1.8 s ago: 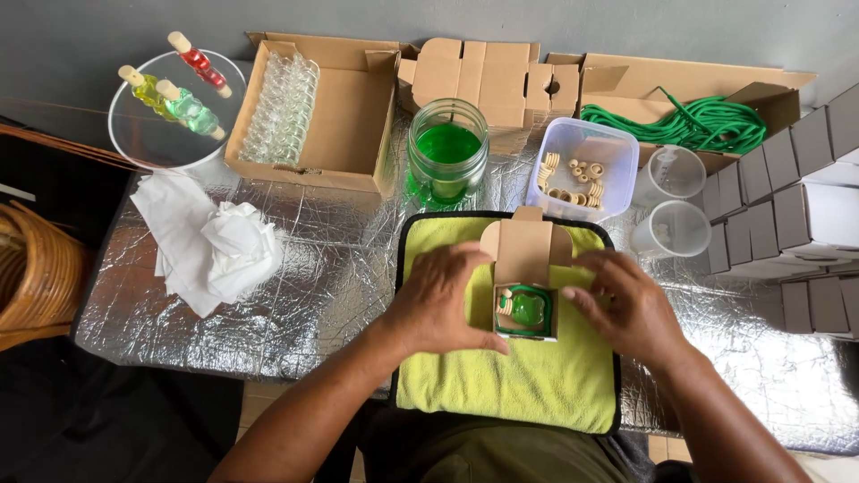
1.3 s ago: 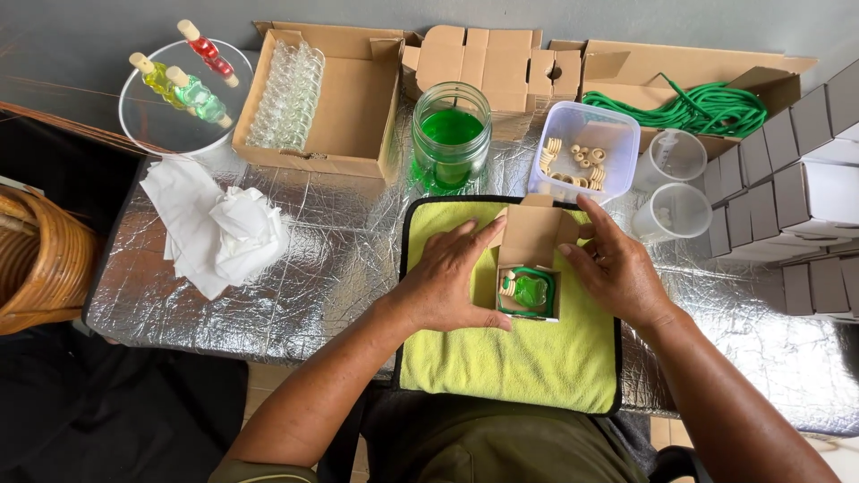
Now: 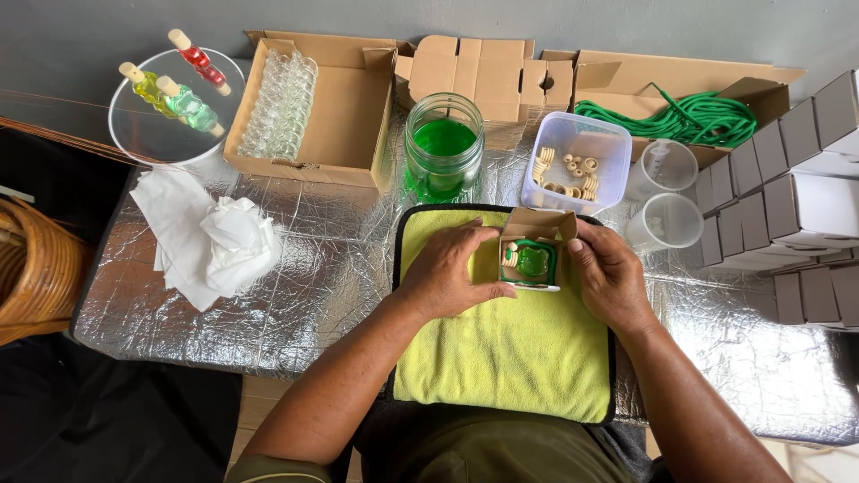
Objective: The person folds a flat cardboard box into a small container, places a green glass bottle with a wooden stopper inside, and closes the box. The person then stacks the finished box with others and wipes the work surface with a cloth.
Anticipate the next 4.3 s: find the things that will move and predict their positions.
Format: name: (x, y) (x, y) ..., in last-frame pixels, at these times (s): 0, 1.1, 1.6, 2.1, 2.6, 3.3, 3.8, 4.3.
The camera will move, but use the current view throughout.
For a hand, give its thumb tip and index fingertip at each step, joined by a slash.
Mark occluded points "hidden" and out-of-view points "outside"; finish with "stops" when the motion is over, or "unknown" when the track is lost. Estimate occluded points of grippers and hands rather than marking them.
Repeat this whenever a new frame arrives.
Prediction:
left hand: (514, 296)/(495, 233) (517, 298)/(498, 240) (514, 293)/(494, 240) (512, 295)/(494, 247) (513, 295)/(496, 247) (518, 295)/(501, 247) (519, 294)/(503, 253) (520, 293)/(511, 236)
right hand: (573, 239)/(569, 218) (561, 253)/(563, 227) (559, 261)/(560, 235) (556, 258)/(561, 232) (558, 260)/(561, 234) (559, 257)/(562, 233) (552, 284)/(556, 247) (578, 253)/(565, 238)

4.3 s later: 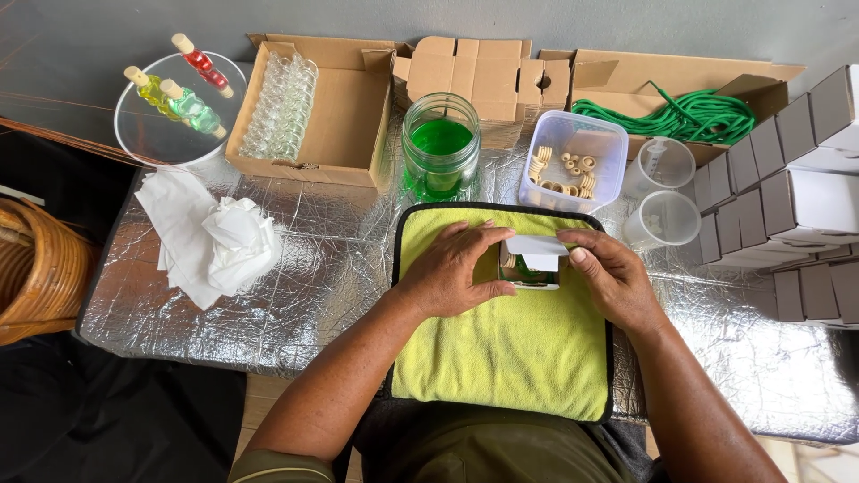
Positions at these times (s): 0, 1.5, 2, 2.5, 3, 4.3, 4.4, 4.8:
left hand: (516, 291)/(508, 234) (518, 292)/(515, 238) (529, 277)/(533, 272) (526, 273)/(514, 285) (532, 278)/(526, 286) (513, 288)/(512, 291) (513, 288)/(514, 291) (529, 290)/(528, 292)
right hand: (575, 250)/(562, 236) (550, 264)/(545, 242) (558, 258)/(550, 241) (555, 258)/(548, 244) stops

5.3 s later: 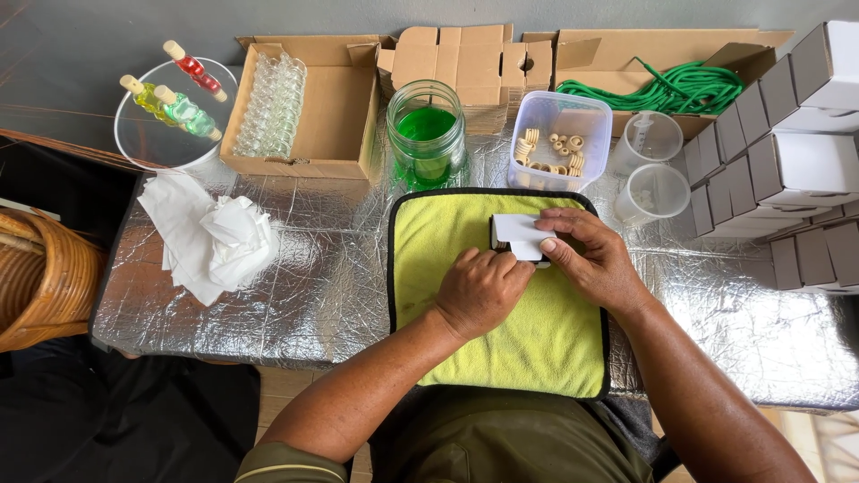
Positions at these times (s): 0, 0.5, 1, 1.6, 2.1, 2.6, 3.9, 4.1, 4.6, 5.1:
left hand: (525, 269)/(516, 276) (526, 271)/(521, 278) (497, 270)/(497, 249) (497, 254)/(501, 234) (498, 254)/(502, 235) (504, 257)/(504, 237) (498, 266)/(501, 241) stops
right hand: (539, 241)/(536, 223) (539, 243)/(534, 225) (535, 251)/(534, 232) (531, 256)/(532, 239) (532, 255)/(532, 244) (530, 254)/(529, 246) (533, 267)/(527, 250) stops

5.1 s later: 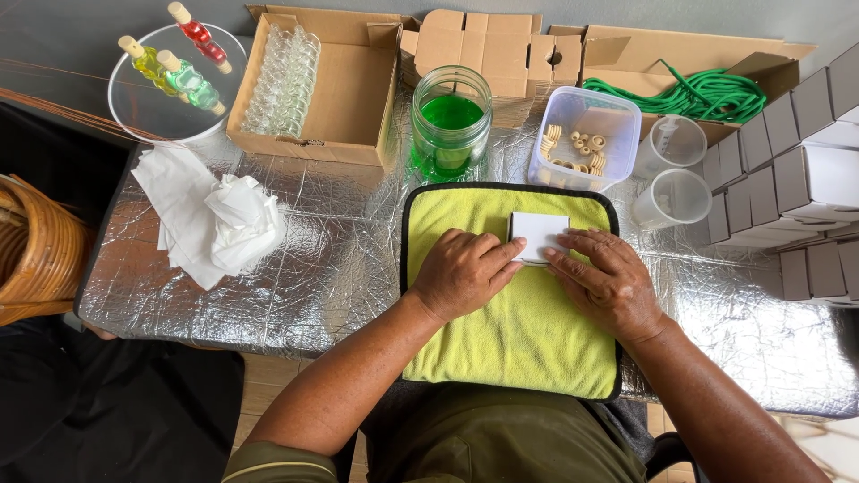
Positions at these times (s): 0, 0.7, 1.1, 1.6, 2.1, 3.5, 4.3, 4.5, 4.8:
small white cardboard box with brown interior: (540, 237) (539, 238) (538, 238) (539, 238) (535, 258) stops
left hand: (516, 264)/(518, 244) (522, 266)/(521, 245) (518, 253)/(520, 239) (517, 248)/(515, 217) (510, 235)/(511, 229) (517, 295)/(524, 228) (522, 294)/(522, 231) (524, 295)/(520, 231) (519, 296)/(531, 230)
right hand: (552, 261)/(542, 254) (553, 265)/(543, 255) (548, 255)/(550, 230) (546, 256)/(547, 222) (560, 298)/(557, 247) (526, 298)/(522, 244) (506, 314)/(508, 252) (502, 311)/(507, 248) (510, 340)/(514, 270)

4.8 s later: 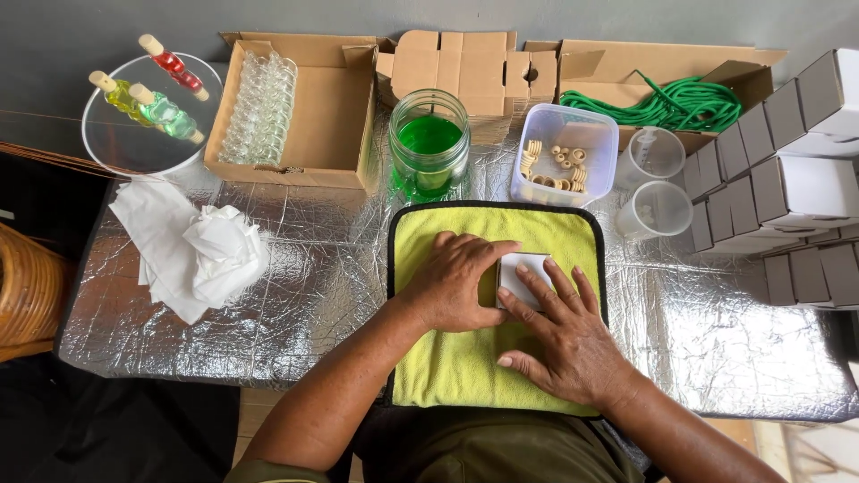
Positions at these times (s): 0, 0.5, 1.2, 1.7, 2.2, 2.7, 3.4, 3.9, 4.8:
small white cardboard box with brown interior: (523, 282) (525, 282) (525, 282) (522, 285) (527, 287) (584, 288) (833, 204) (824, 198) (834, 184)
left hand: (508, 317)/(517, 249) (513, 320)/(522, 255) (520, 320)/(520, 256) (517, 321)/(526, 255) (513, 292)/(521, 262) (504, 286)/(514, 253) (504, 291)/(510, 266) stops
right hand: (501, 363)/(502, 292) (524, 336)/(528, 268) (519, 333)/(536, 262) (528, 330)/(537, 259) (525, 333)/(534, 271) (585, 340)/(605, 286) (772, 235)/outside (771, 220)/(840, 209) (795, 204)/(830, 196)

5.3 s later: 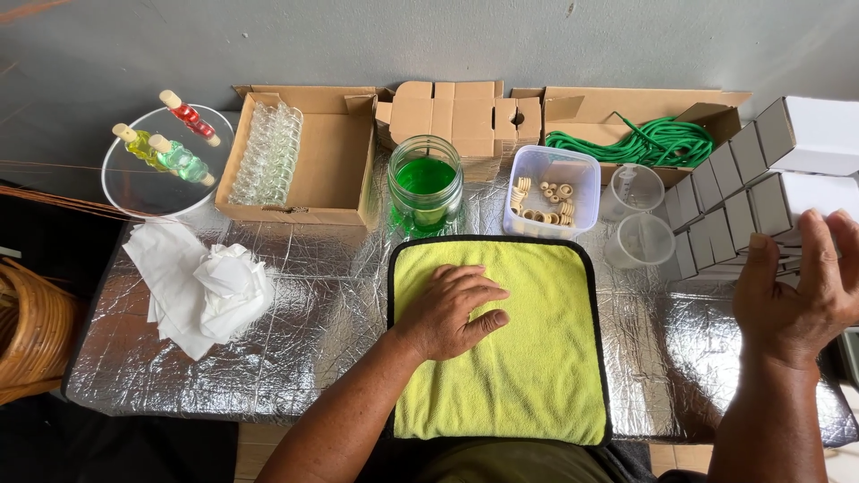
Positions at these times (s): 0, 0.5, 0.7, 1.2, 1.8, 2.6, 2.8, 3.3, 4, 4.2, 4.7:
small clear glass bottle: hidden hidden hidden hidden hidden (262, 184) (341, 213) (532, 294) (522, 283) hidden hidden
left hand: (504, 320)/(507, 298) (469, 272)/(467, 257) (360, 216)/(352, 199) (287, 198)/(265, 199) (273, 196)/(257, 200) (264, 183)/(249, 193) (328, 208)/(330, 200) (522, 291)/(528, 287) (521, 293)/(529, 276) (527, 299)/(537, 265) (518, 283)/(530, 264)
right hand: (766, 232)/(803, 217) (577, 303)/(582, 291) (562, 308)/(560, 288) (554, 307)/(556, 288) (558, 300)/(559, 287) (567, 296)/(573, 270) (575, 293)/(576, 267) (574, 292)/(570, 276) (535, 305)/(536, 273) (536, 304)/(539, 287) (546, 303)/(539, 269)

